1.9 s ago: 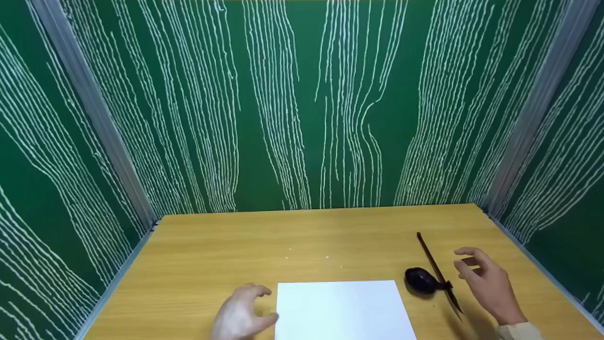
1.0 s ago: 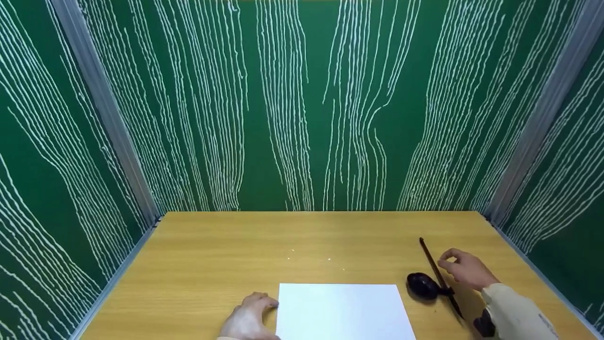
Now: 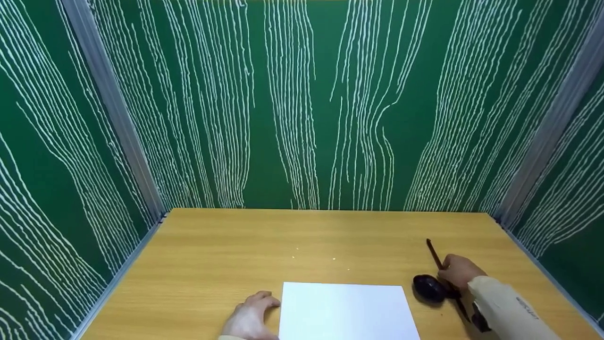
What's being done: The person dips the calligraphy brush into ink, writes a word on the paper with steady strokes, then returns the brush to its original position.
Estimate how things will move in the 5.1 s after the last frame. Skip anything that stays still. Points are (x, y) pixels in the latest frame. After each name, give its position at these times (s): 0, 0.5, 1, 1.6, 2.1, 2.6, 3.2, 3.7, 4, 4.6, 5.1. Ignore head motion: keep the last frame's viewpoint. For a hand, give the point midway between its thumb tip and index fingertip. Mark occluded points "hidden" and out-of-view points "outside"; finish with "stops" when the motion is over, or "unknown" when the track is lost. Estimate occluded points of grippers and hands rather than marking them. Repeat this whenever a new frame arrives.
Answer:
dark wooden calligraphy brush: (446, 278) (445, 276) (443, 273) (447, 267) (459, 254) (465, 242) (450, 249) (449, 250) (450, 249) (455, 250) (461, 249)
right hand: (453, 270) (453, 270) (452, 267) (452, 253) (468, 237) (478, 234) (461, 243) (459, 244) (460, 245) (464, 248) (472, 245)

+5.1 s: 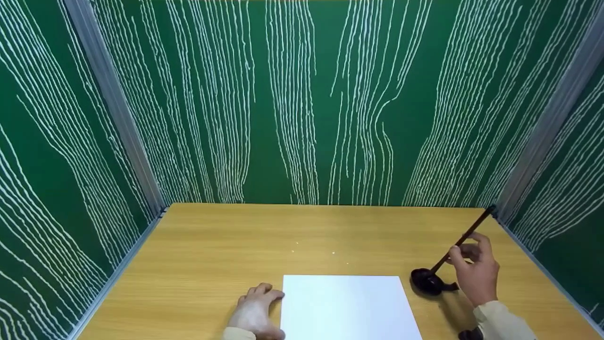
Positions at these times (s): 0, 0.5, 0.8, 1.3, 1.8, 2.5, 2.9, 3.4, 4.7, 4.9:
dark wooden calligraphy brush: (460, 242) (467, 245) (469, 247) (467, 245) (433, 237) (386, 241) (362, 245) (345, 247) (322, 255) (322, 255)
right hand: (470, 238) (479, 242) (481, 242) (477, 241) (445, 233) (397, 236) (373, 239) (355, 242) (331, 252) (330, 252)

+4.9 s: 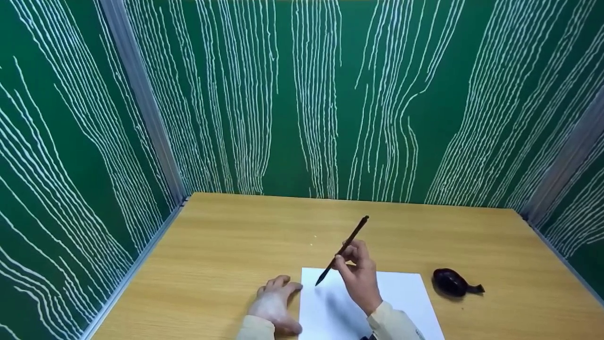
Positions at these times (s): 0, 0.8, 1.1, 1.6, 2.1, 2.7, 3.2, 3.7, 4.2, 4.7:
dark wooden calligraphy brush: (342, 250) (339, 254) (339, 253) (339, 254) (339, 255) (337, 257) (336, 260) (334, 263) (330, 267) (342, 259)
right hand: (350, 248) (347, 250) (347, 251) (347, 251) (347, 252) (347, 254) (345, 256) (342, 261) (340, 264) (352, 255)

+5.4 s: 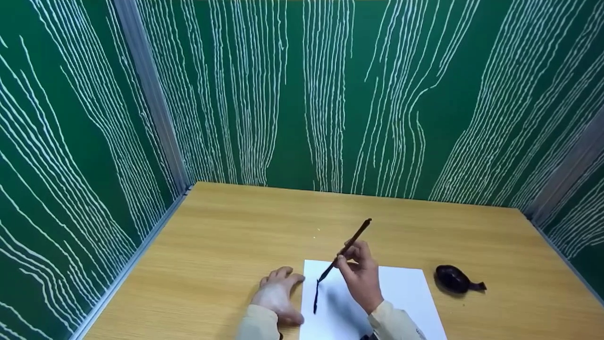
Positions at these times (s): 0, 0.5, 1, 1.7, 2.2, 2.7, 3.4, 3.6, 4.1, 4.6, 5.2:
dark wooden calligraphy brush: (344, 250) (343, 252) (343, 254) (345, 258) (344, 262) (346, 261) (349, 256) (350, 254) (352, 249) (353, 248) (362, 246)
right hand: (353, 249) (352, 250) (353, 251) (355, 254) (355, 258) (358, 256) (360, 253) (361, 250) (362, 246) (361, 245) (371, 243)

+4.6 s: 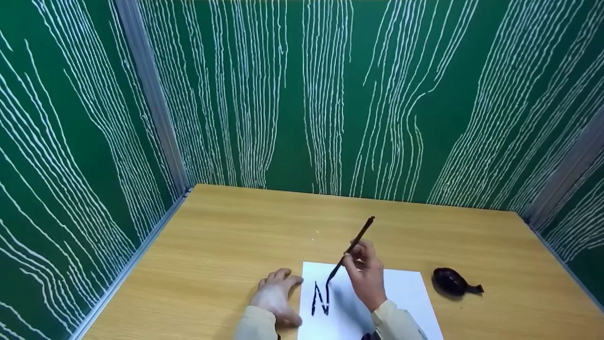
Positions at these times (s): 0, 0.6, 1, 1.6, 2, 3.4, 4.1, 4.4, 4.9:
dark wooden calligraphy brush: (350, 250) (360, 248) (360, 249) (358, 250) (357, 251) (357, 262) (357, 265) (359, 264) (363, 261)
right hand: (359, 248) (369, 246) (370, 248) (367, 249) (366, 250) (367, 257) (367, 262) (368, 261) (374, 256)

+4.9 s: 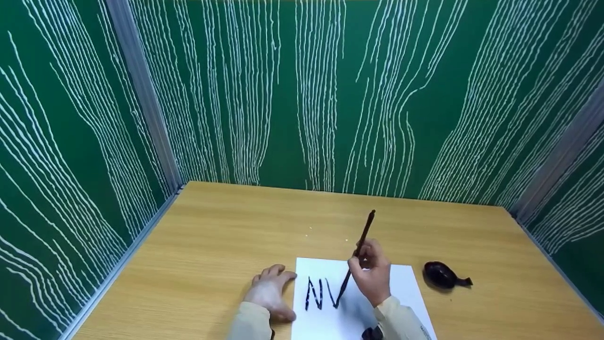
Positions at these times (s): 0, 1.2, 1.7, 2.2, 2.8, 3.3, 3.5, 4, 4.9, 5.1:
dark wooden calligraphy brush: (356, 255) (364, 246) (364, 245) (375, 242) (375, 244) (373, 245) (373, 247) (372, 250) (370, 254) (368, 257)
right hand: (366, 251) (374, 243) (375, 242) (385, 240) (384, 242) (383, 243) (381, 244) (381, 245) (379, 250) (378, 251)

